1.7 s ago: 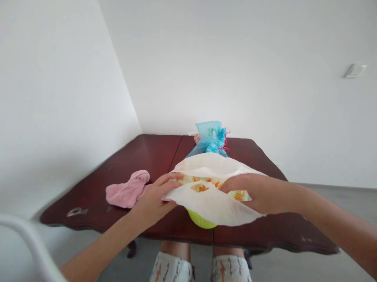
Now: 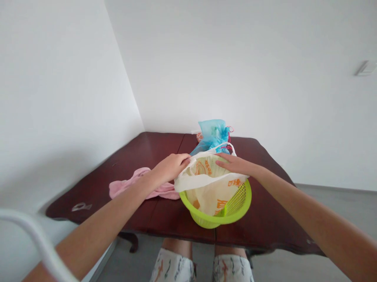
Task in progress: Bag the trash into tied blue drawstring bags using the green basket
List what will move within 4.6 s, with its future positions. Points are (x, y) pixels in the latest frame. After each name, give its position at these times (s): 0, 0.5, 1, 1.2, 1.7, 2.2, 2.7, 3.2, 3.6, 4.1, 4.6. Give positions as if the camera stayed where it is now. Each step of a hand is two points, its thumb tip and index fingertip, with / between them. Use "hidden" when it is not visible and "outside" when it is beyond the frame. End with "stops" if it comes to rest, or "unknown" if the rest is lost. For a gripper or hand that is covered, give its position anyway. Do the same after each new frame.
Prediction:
white plastic bag with orange print: (211, 180) (213, 182) (219, 187) (218, 187) (217, 190) (216, 192) (216, 192) (214, 193) stops
left hand: (192, 161)/(192, 164) (193, 167)/(186, 173) (186, 191)/(190, 178) (188, 209)/(181, 197) (177, 203)/(178, 216) (184, 212)/(183, 213) (178, 179)/(181, 171) (200, 157)/(200, 161) (202, 163)/(200, 166) (197, 150)/(204, 150) (189, 150)/(206, 155)
right hand: (214, 161)/(211, 157) (246, 192)/(240, 189) (251, 214)/(251, 211) (255, 210)/(257, 219) (249, 217)/(246, 224) (242, 223)/(237, 221) (263, 222)/(261, 208) (251, 204)/(253, 182) (254, 199)/(252, 181) (255, 193)/(251, 176) (255, 190)/(248, 176)

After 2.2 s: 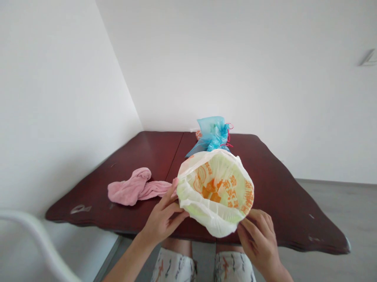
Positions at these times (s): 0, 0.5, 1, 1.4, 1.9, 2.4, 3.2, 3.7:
left hand: (183, 213)/(182, 214) (175, 180)/(178, 172) (199, 156)/(198, 160) (201, 162)/(199, 166) (194, 149)/(202, 149) (186, 149)/(204, 154) (188, 151)/(205, 154) unknown
right hand: (243, 223)/(237, 221) (264, 222)/(262, 208) (252, 204)/(253, 181) (254, 198)/(252, 180) (255, 193)/(251, 175) (256, 189)/(249, 174) stops

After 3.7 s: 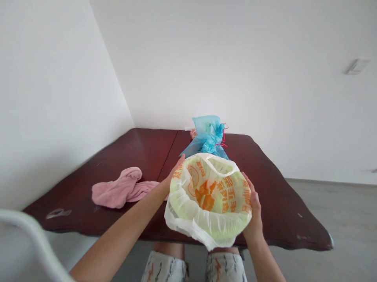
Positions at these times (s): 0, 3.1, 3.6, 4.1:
white plastic bag with orange print: (209, 198) (215, 204) (213, 203) (210, 200)
green plastic basket: (210, 200) (215, 206) (213, 204) (209, 200)

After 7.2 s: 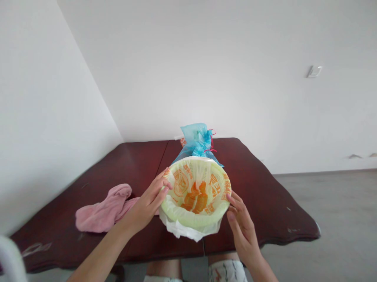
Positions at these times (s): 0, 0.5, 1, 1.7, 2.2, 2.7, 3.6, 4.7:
left hand: (167, 188)/(172, 190) (164, 187)/(171, 178) (164, 187)/(169, 178) (164, 187)/(168, 178) (162, 182)/(165, 179) (162, 195)/(168, 197) (163, 201)/(169, 209) (176, 246)/(176, 222)
right hand: (230, 213)/(227, 197) (247, 214)/(239, 194) (251, 211)/(238, 192) (245, 215)/(233, 197) (244, 219)/(234, 197) (246, 222)/(236, 200) (241, 219)/(232, 198) (236, 206)/(228, 192)

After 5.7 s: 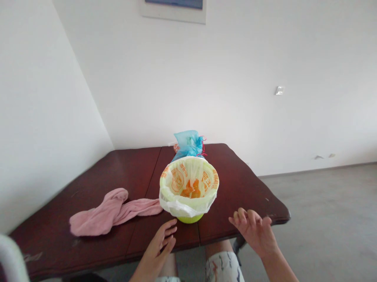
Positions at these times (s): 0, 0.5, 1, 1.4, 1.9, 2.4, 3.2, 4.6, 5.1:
left hand: (173, 236)/(175, 223) (174, 235)/(176, 223) (173, 233)/(176, 222) (172, 232)/(176, 222) (173, 232)/(176, 222) (173, 232)/(176, 223) (162, 218)/(167, 215) (139, 222)/(143, 215) (117, 233)/(136, 221)
right hand: (269, 218)/(254, 230) (293, 249)/(263, 241) (267, 231)/(251, 239) (258, 223)/(242, 228) (261, 226)/(245, 230) (260, 226)/(245, 231) (237, 199)/(231, 201) (211, 206)/(204, 193) unknown

